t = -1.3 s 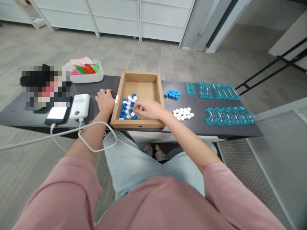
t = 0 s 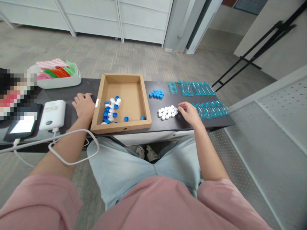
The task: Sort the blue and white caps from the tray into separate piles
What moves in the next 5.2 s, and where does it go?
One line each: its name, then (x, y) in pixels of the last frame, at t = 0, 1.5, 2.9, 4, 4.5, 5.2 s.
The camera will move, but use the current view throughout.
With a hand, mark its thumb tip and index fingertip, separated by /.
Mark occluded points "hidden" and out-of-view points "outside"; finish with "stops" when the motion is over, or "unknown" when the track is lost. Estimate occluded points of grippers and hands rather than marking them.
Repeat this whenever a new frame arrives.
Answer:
blue cap: (126, 119) (165, 95) stops
white cap: hidden (113, 119) (137, 115) (176, 104) (172, 118) (171, 117)
right hand: (178, 107)/(178, 107) (165, 97)/(168, 96) (140, 113)/(138, 115) (173, 106)/(174, 104) (171, 119)/(175, 119) (128, 106)/(123, 104)

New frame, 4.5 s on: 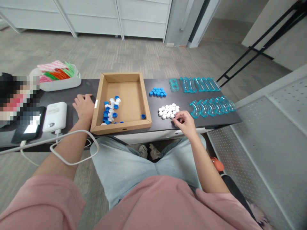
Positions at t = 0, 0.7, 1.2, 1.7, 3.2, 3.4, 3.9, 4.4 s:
white cap: (118, 100) (118, 100) (125, 102) (179, 104) hidden hidden hidden hidden
white cap: (117, 103) (117, 103) (117, 103) (117, 103) (123, 103) (129, 102) (170, 119) (166, 120)
right hand: (171, 118)/(176, 118) (127, 105)/(122, 104) (125, 106)/(123, 106) (176, 105)/(180, 104) (123, 104)/(119, 104) (132, 105)/(128, 103) (170, 122)/(172, 120) (166, 122)/(167, 123)

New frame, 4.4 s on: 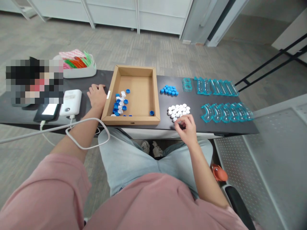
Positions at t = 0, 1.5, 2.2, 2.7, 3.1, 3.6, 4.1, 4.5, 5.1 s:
blue cap: (128, 91) (183, 93) (180, 93) (176, 91) (176, 91) hidden hidden hidden hidden
blue cap: (126, 102) (126, 102) (126, 102) (126, 102) (126, 102) (156, 84) (177, 86) (176, 87) hidden
right hand: (175, 122)/(175, 123) (181, 96)/(185, 94) (179, 96)/(182, 92) (178, 90)/(180, 88) (128, 103)/(126, 101) (156, 89)/(153, 86) (178, 88)/(179, 86) (176, 82)/(175, 82) (128, 113)/(125, 113)

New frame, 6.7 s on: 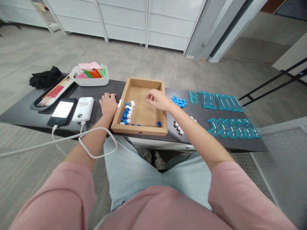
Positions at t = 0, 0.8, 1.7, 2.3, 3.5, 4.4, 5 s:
white cap: (129, 120) (149, 103) (191, 134) (196, 133) (196, 133) hidden hidden
white cap: hidden (139, 107) (139, 107) (139, 107) (191, 133) stops
right hand: (147, 100)/(146, 99) (147, 104)/(145, 104) (188, 134)/(190, 136) (144, 111)/(140, 110) (189, 135)/(192, 130) (189, 135)/(192, 137) (191, 133)/(194, 136)

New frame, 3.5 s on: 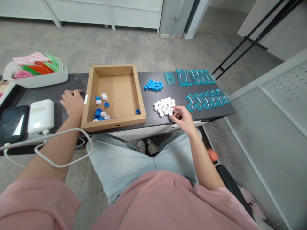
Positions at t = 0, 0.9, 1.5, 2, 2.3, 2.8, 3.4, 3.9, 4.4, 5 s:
white cap: (104, 95) (104, 95) (104, 95) (104, 95) (104, 95) (106, 95) (178, 98) (176, 112) (173, 113) (173, 112)
left hand: (80, 95)/(80, 92) (79, 95)/(81, 92) (80, 95)/(80, 93) (79, 95)/(81, 92) (83, 95)/(82, 92) (86, 96)/(83, 92) (81, 95)/(82, 93) stops
right hand: (169, 115)/(172, 110) (169, 115)/(172, 117) (169, 113)/(174, 116) (171, 113)/(175, 115) (147, 102)/(147, 101) (110, 100)/(106, 101) (175, 100)/(176, 98) (172, 115)/(176, 109) (173, 112)/(173, 114) (172, 116)/(175, 115)

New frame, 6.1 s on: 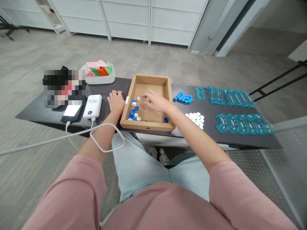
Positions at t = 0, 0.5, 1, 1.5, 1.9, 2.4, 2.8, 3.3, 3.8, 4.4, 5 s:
white cap: (139, 98) (153, 95) (210, 126) (206, 124) stops
blue cap: (136, 108) (136, 108) (136, 108) (136, 108) (136, 108) (136, 108) (141, 107) (193, 97) (188, 90) hidden hidden
right hand: (145, 102)/(141, 99) (154, 99)/(151, 95) (207, 125)/(211, 126) (205, 128)/(205, 127) (208, 128)/(209, 127) (150, 115)/(145, 112) (142, 110)/(137, 109) (186, 102)/(192, 97) (189, 93)/(187, 90) (178, 99)/(177, 97) (153, 126)/(151, 124)

